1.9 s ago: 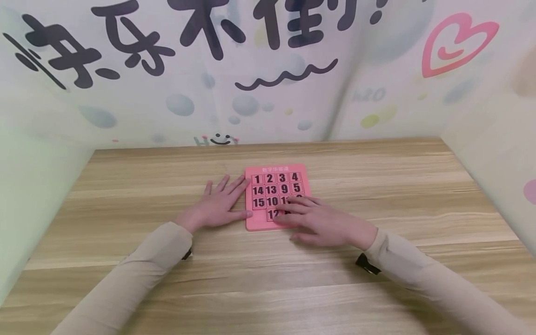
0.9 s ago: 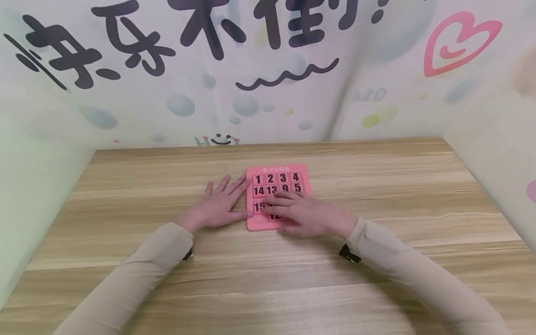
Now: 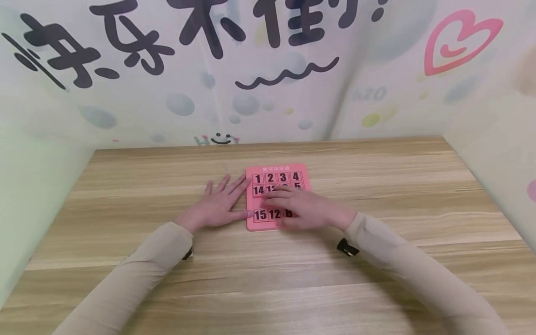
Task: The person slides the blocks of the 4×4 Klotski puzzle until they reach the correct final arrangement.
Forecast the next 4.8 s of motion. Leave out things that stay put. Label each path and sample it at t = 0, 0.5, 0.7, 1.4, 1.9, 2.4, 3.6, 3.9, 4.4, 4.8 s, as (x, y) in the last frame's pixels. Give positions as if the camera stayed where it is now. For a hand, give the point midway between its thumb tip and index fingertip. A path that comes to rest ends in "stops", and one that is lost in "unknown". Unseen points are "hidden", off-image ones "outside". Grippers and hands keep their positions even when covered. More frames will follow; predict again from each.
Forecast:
pink number 14 tile: (259, 191) (259, 191) (259, 194) (259, 202) stops
pink number 13 tile: (271, 190) (271, 190) (271, 190) (271, 189) (266, 191) (259, 191) stops
pink number 9 tile: (285, 188) hidden hidden hidden hidden hidden (283, 189) (276, 190) stops
right hand: (269, 211) (265, 202) (266, 207) (274, 207) (272, 204) (265, 205) (290, 199) (283, 200) (287, 199) (303, 200)

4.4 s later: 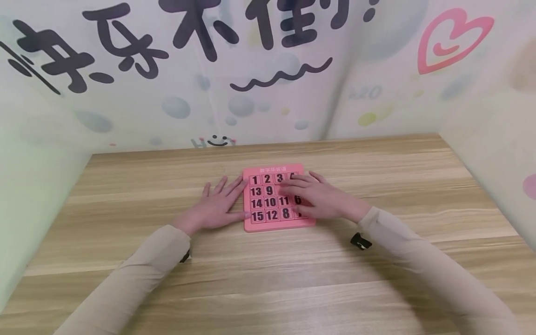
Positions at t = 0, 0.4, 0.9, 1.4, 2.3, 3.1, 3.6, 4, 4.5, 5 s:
pink number 5 tile: hidden (294, 188) (287, 189) (281, 188) stops
pink number 6 tile: (297, 200) (297, 200) (297, 200) (297, 200) (295, 191) (294, 187) stops
pink number 7 tile: (299, 212) (299, 212) (299, 212) (299, 212) (299, 212) (299, 211) (298, 207) (296, 198) stops
pink number 8 tile: (286, 213) (286, 213) (286, 213) (286, 213) (286, 213) (286, 213) (286, 213) (286, 213) (286, 212) (298, 210)
right hand: (284, 199) (300, 200) (296, 201) (292, 205) (304, 203) (307, 224) (307, 223) (305, 213) (295, 224) (303, 225)

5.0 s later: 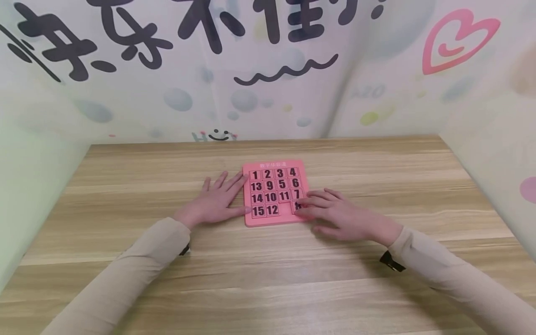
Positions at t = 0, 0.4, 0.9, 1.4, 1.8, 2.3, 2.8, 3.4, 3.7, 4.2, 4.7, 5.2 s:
pink number 15 tile: (258, 211) (258, 211) (258, 211) (258, 211) (258, 211) (258, 211) (272, 210) stops
pink number 14 tile: (257, 198) (257, 198) (257, 198) (257, 198) (257, 198) (257, 198) (257, 198) (257, 198) (257, 198) (258, 212) stops
pink number 12 tile: (272, 210) (272, 210) (272, 210) (286, 209) stops
right hand: (303, 221) (299, 222) (278, 224) (291, 221) (282, 224) (265, 226) (281, 224) (263, 212) (262, 212) (266, 225) (264, 206) (262, 202)

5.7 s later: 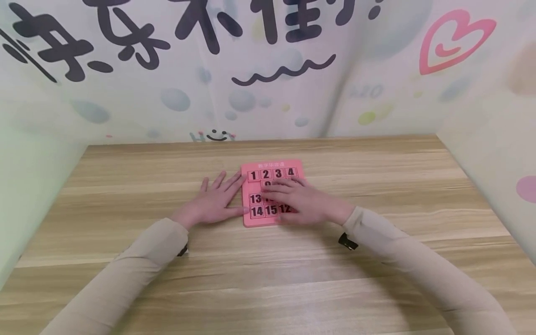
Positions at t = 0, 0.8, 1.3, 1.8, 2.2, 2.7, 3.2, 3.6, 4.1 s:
pink number 9 tile: (268, 185) (257, 187) stops
pink number 5 tile: hidden hidden hidden (280, 185) (268, 186) stops
pink number 6 tile: hidden hidden hidden hidden hidden (294, 184) (293, 184) (283, 184) (281, 185)
right hand: (267, 205) (264, 201) (269, 196) (286, 193) (277, 197) (292, 190) (300, 195) (293, 197) (295, 199)

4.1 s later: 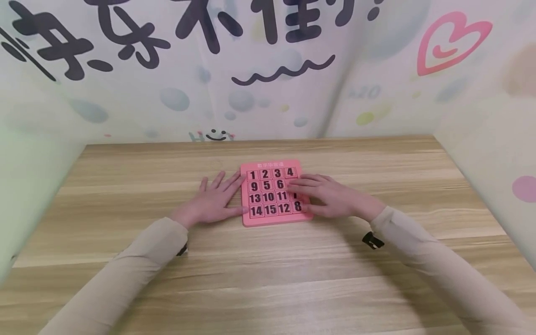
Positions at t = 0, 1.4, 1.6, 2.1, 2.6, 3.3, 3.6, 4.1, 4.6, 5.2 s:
pink number 15 tile: (271, 209) (271, 209) (271, 209) (271, 209) (271, 209) (271, 209) (271, 209) (271, 209) (270, 210) (284, 209)
pink number 8 tile: (297, 207) (297, 207) (298, 206) (297, 203) (295, 194) stops
pink number 12 tile: (284, 208) (284, 208) (284, 208) (284, 208) (284, 208) (285, 208) (289, 208) (298, 208) stops
right hand: (294, 198) (303, 207) (305, 214) (307, 218) (305, 206) (292, 219) (296, 220) (303, 219) (276, 222) (290, 222)

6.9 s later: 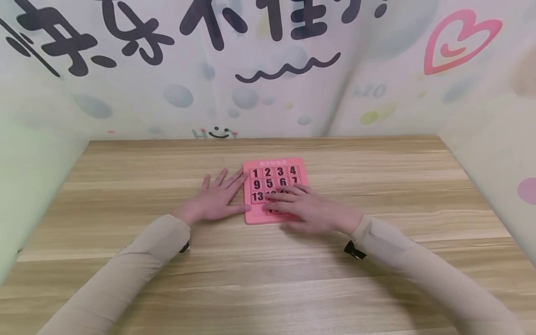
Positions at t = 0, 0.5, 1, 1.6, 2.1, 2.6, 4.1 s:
pink number 13 tile: (257, 196) (257, 197) (258, 209) stops
pink number 9 tile: (256, 185) (256, 185) (256, 185) (257, 185) (258, 196) stops
pink number 5 tile: (270, 183) (270, 183) (270, 183) (270, 183) (270, 183) (269, 183) (257, 185)
right hand: (272, 215) (263, 208) (267, 223) (262, 202) (264, 211) (270, 200) (287, 194)

